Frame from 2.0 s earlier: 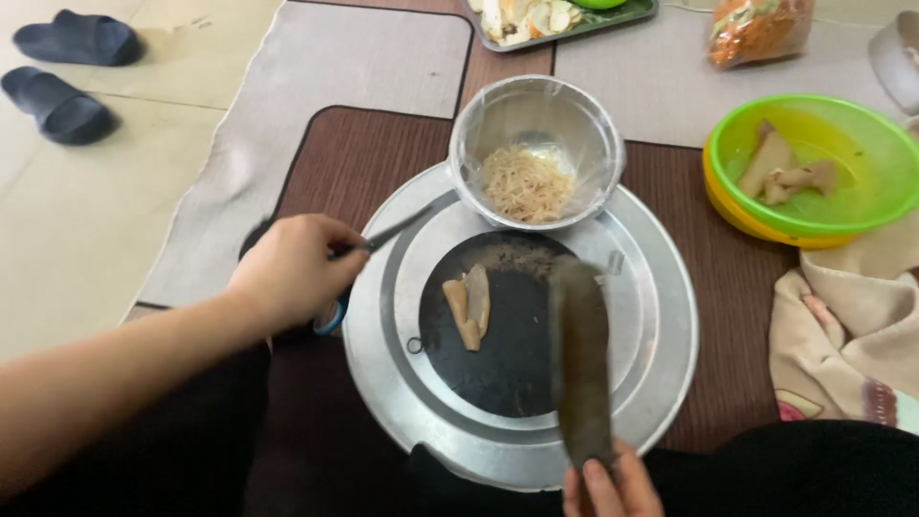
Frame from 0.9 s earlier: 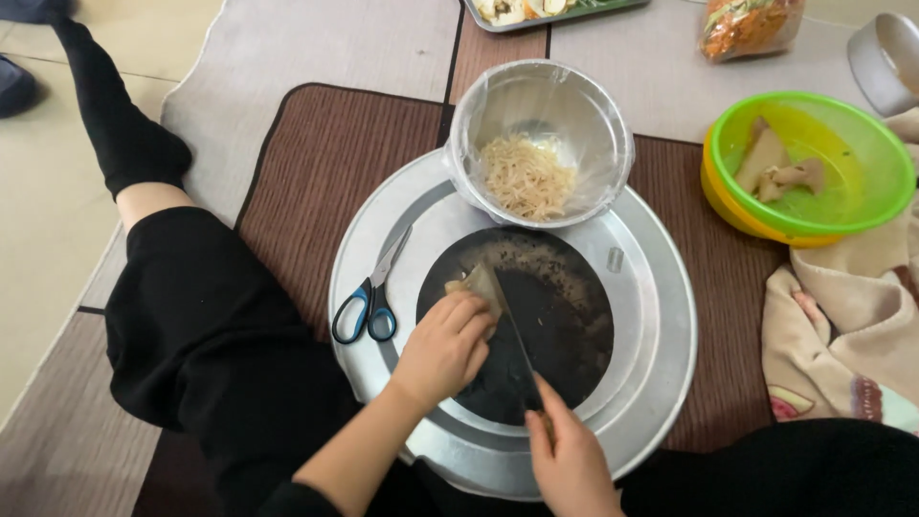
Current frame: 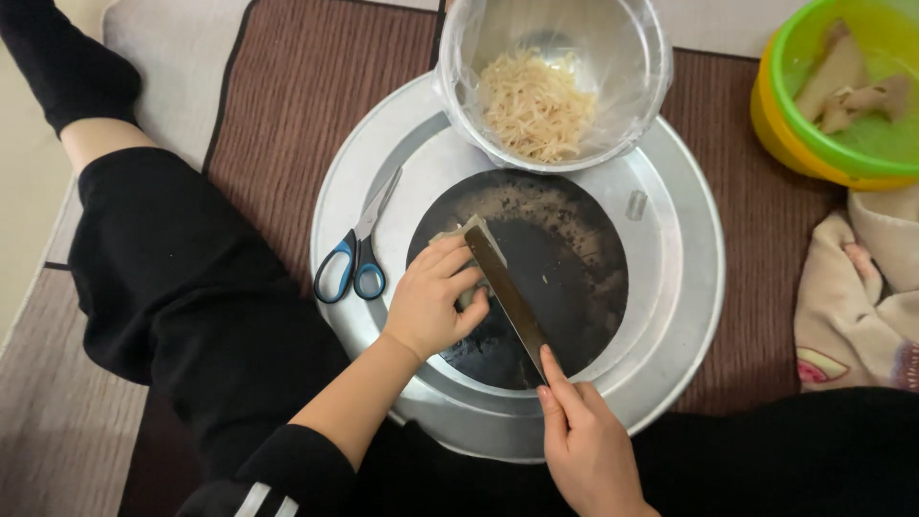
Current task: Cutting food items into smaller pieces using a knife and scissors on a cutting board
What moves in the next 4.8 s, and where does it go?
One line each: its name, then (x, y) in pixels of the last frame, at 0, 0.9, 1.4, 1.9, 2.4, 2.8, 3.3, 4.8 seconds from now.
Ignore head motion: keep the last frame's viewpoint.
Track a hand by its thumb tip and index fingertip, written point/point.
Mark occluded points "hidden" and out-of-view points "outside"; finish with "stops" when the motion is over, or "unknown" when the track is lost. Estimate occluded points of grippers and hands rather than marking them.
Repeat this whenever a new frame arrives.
wooden-handled knife: (523, 323) (520, 317) (503, 282) (480, 243) (492, 272) (511, 307) (528, 335) (506, 287)
right hand: (544, 400)/(542, 358) (545, 389)/(540, 351) (522, 353)/(521, 314) (493, 297)/(492, 262) (509, 330)/(507, 298) (528, 368)/(524, 335) (547, 400)/(542, 366) (521, 342)/(517, 304)

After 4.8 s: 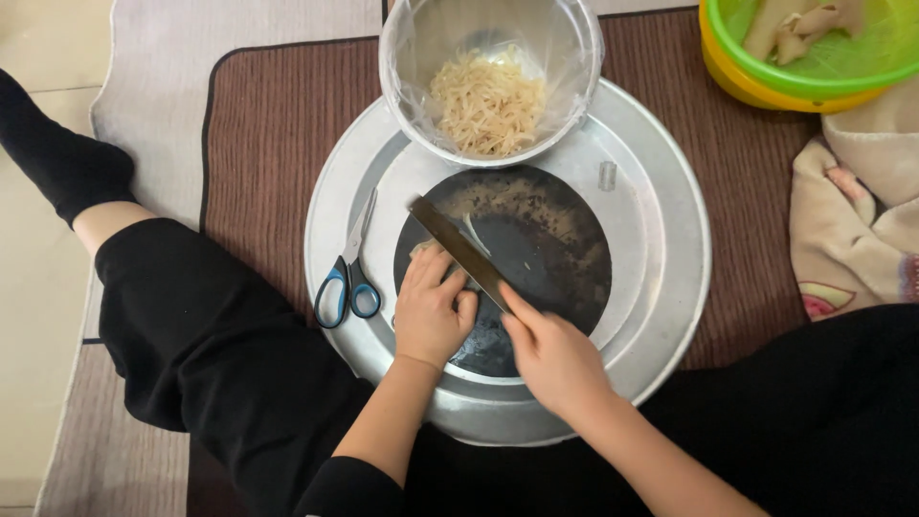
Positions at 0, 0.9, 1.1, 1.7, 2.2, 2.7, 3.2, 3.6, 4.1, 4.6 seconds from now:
wooden-handled knife: (484, 273) (484, 275) (471, 257) (506, 303) (463, 250) (475, 265) (507, 301) (487, 280) (475, 263) (491, 272)
folded piece of pork skin: (428, 253) (429, 251) (431, 249) (438, 243) (430, 252) (429, 253) (432, 248) (431, 253) (433, 251) (446, 244)
right hand: (509, 322)/(501, 287) (509, 329)/(504, 295) (499, 311)/(493, 284) (540, 364)/(530, 327) (489, 293)/(481, 262) (498, 312)/(493, 280) (530, 354)/(523, 317) (508, 328)/(503, 292) (496, 310)/(491, 281) (514, 315)/(506, 293)

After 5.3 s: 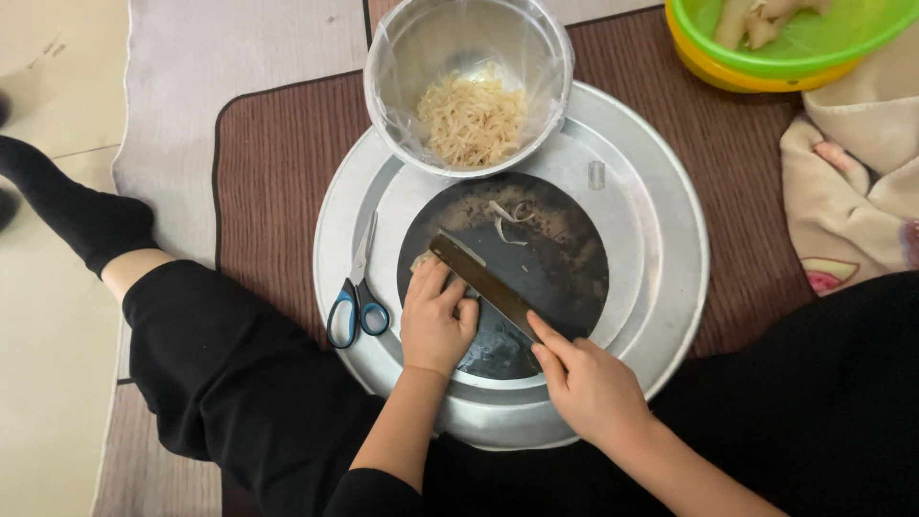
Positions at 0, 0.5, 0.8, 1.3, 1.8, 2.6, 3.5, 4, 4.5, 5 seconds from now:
wooden-handled knife: (507, 300) (476, 274) (516, 306) (469, 268) (453, 257) (477, 274) (502, 294) (514, 292) (514, 302) (460, 258)
folded piece of pork skin: (425, 261) (424, 263) (436, 250) (423, 260) (424, 263) (425, 262) (427, 258) (447, 255) (436, 251) (425, 260)
right hand: (541, 354)/(532, 321) (508, 321)/(497, 287) (555, 360)/(544, 328) (501, 314)/(491, 284) (479, 294)/(473, 271) (505, 318)/(496, 285) (530, 344)/(522, 311) (547, 332)/(540, 310) (552, 353)/(541, 322) (489, 295)/(480, 269)

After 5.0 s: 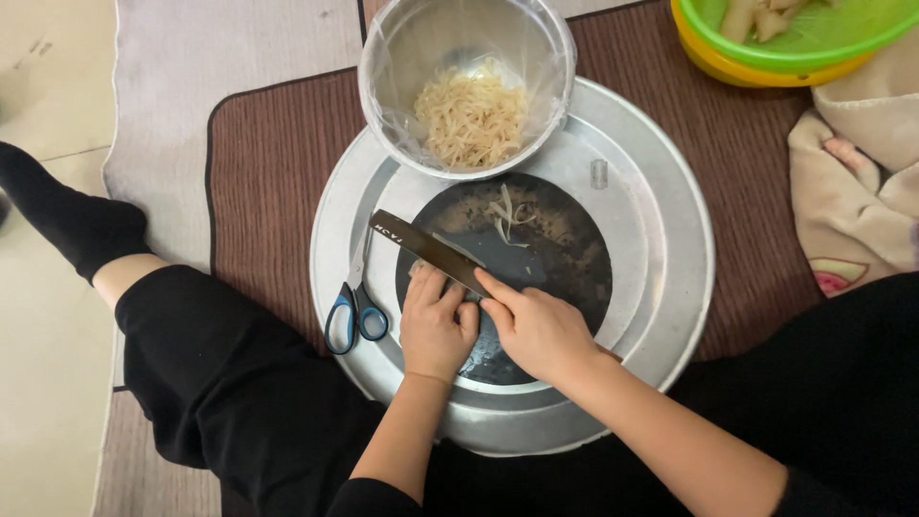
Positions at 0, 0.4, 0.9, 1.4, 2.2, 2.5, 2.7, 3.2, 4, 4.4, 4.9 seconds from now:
wooden-handled knife: (458, 266) (492, 289) (510, 303) (477, 281) (500, 298) (467, 273) (503, 301) (506, 307) (462, 266) (507, 304) (475, 279)
right hand: (488, 303)/(479, 276) (527, 332)/(514, 296) (549, 356)/(538, 323) (509, 326)/(496, 292) (535, 347)/(525, 316) (499, 317)/(490, 289) (537, 350)/(527, 318) (547, 359)/(536, 329) (496, 307)/(484, 280) (544, 354)/(532, 321) (513, 319)/(498, 290)

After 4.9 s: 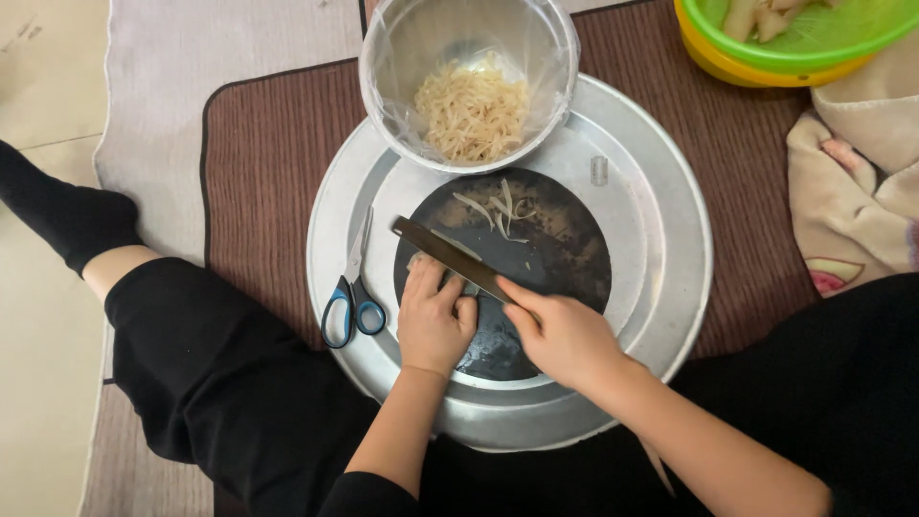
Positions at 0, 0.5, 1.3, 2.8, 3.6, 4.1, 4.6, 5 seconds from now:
wooden-handled knife: (475, 273) (506, 294) (488, 280) (544, 316) (536, 292) (644, 274) stops
folded piece of pork skin: (425, 261) (424, 258) (423, 263) (450, 251) (462, 255) (512, 275) stops
left hand: (458, 293)/(467, 277) (461, 296)/(462, 282) (460, 295)/(470, 279) (465, 295)/(470, 271) (464, 297)/(474, 268) (483, 240)/(470, 212) (501, 232)/(473, 204) (485, 231)/(477, 226)
right hand: (514, 313)/(499, 284) (546, 342)/(532, 312) (524, 322)/(510, 289) (582, 366)/(569, 340) (568, 340)/(557, 321) (642, 306)/(622, 310) (628, 312)/(626, 314) (634, 313)/(622, 310)

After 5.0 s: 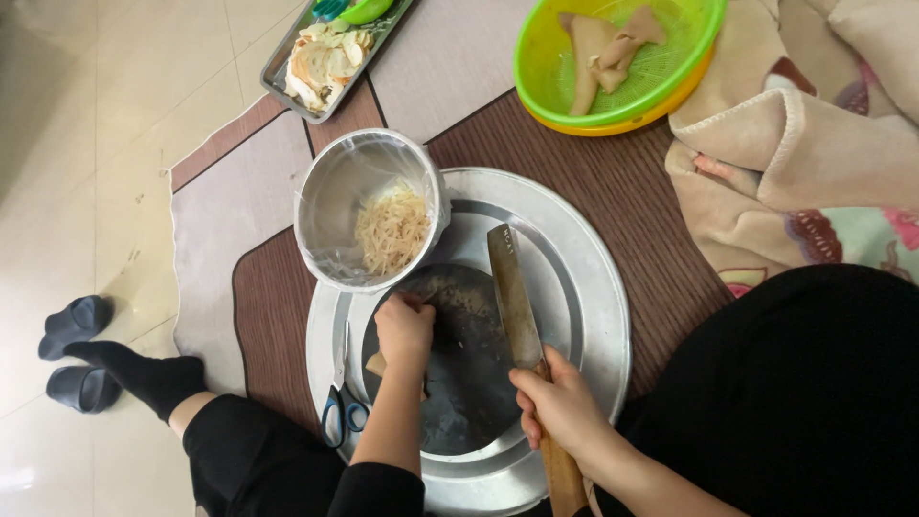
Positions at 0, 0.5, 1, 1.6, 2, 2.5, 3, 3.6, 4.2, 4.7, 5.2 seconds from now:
wooden-handled knife: (521, 333) (519, 331) (517, 330) (472, 363) (451, 388) (453, 382) (440, 372) (443, 364) (435, 372) (428, 361) (401, 351)
folded piece of pork skin: (378, 365) (378, 365) (378, 365) (372, 363) (350, 375) (337, 372) (351, 369) (363, 361) (343, 365) (339, 373) (341, 373)
left hand: (421, 311)/(417, 307) (399, 302)/(401, 309) (324, 254)/(299, 239) (388, 401)/(396, 366) (385, 393)/(385, 372) (380, 383)/(370, 369) (380, 372)/(368, 355) (387, 370)/(378, 347) (386, 379)/(379, 357) stops
right hand: (517, 376)/(513, 373) (514, 375)/(513, 375) (513, 375)/(511, 373) (501, 418)/(485, 387) (486, 434)/(476, 394) (493, 433)/(484, 392) (477, 417)/(469, 377) (478, 415)/(470, 376) (471, 417)/(464, 380) (465, 399)/(459, 371) (433, 387)/(428, 358)

